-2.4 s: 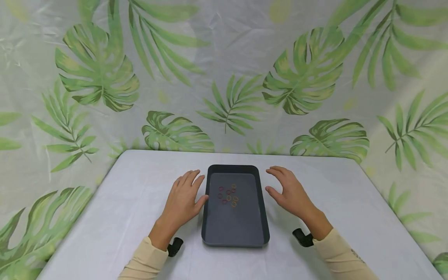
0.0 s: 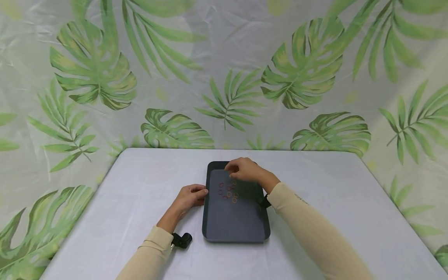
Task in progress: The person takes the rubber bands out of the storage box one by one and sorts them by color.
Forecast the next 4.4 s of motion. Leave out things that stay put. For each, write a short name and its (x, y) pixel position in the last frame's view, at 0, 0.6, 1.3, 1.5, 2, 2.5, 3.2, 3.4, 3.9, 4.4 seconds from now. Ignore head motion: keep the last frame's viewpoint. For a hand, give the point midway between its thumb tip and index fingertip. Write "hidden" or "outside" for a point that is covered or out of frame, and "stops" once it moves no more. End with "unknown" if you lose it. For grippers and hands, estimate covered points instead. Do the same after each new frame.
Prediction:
yellow rubber band: (234, 183) (234, 183) (234, 183) (234, 183) (234, 183) (234, 183) (234, 182) (234, 176) (248, 168) (266, 166)
right hand: (231, 172) (227, 178) (224, 183) (225, 183) (232, 175) (236, 180) (236, 179) (237, 174) (250, 167) (268, 164)

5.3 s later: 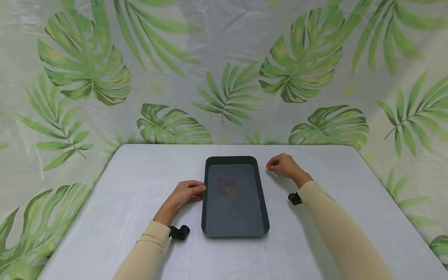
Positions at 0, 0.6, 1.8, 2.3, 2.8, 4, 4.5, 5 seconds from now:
right hand: (270, 168) (269, 172) (266, 159) (239, 160) (226, 170) (223, 178) stops

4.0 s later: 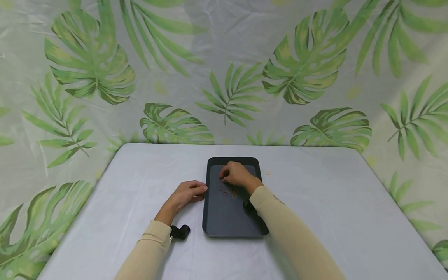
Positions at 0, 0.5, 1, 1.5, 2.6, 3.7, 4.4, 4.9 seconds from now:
red rubber band: (222, 180) (222, 181) (222, 180) (221, 169) (273, 174) (270, 183) stops
right hand: (225, 178) (225, 179) (225, 178) (223, 168) (276, 172) (274, 181) (273, 180) (266, 169)

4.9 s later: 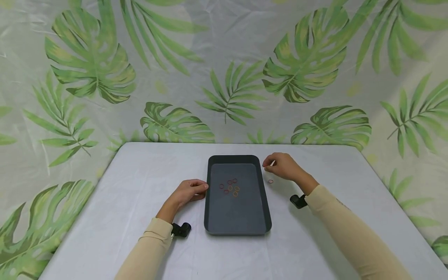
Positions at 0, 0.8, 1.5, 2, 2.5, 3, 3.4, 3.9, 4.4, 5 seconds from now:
red rubber band: (234, 180) (234, 180) (234, 180) (234, 180) (234, 180) (234, 180) (234, 180) (235, 180) (235, 177) (256, 166)
right hand: (267, 167) (238, 167) (237, 174) (238, 176) (238, 178) (238, 178) (238, 179) (238, 179) (238, 175) (258, 164)

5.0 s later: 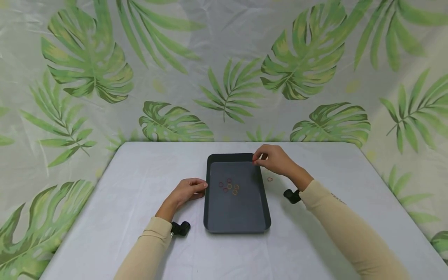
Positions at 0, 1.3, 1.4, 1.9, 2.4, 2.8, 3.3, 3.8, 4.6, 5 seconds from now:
red rubber band: (255, 164) (277, 179) stops
right hand: (256, 162) (279, 178) (279, 178) (278, 178) (277, 178) (278, 178) (271, 164) (243, 164) (232, 173) (232, 174)

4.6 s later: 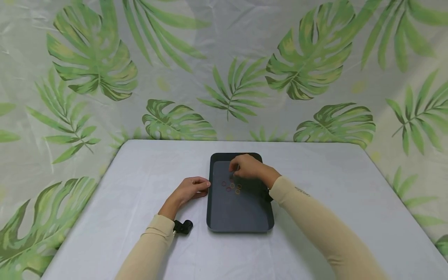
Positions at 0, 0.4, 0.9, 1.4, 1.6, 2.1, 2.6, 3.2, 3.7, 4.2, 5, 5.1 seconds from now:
red rubber band: (232, 180) (232, 180) (232, 180) (232, 180) (232, 180) (232, 179) (232, 179) (232, 178) (236, 169) (255, 161) (280, 172) (281, 173)
right hand: (235, 172) (235, 174) (235, 175) (234, 178) (234, 178) (235, 179) (235, 179) (235, 177) (239, 167) (257, 161) (283, 171) (283, 171)

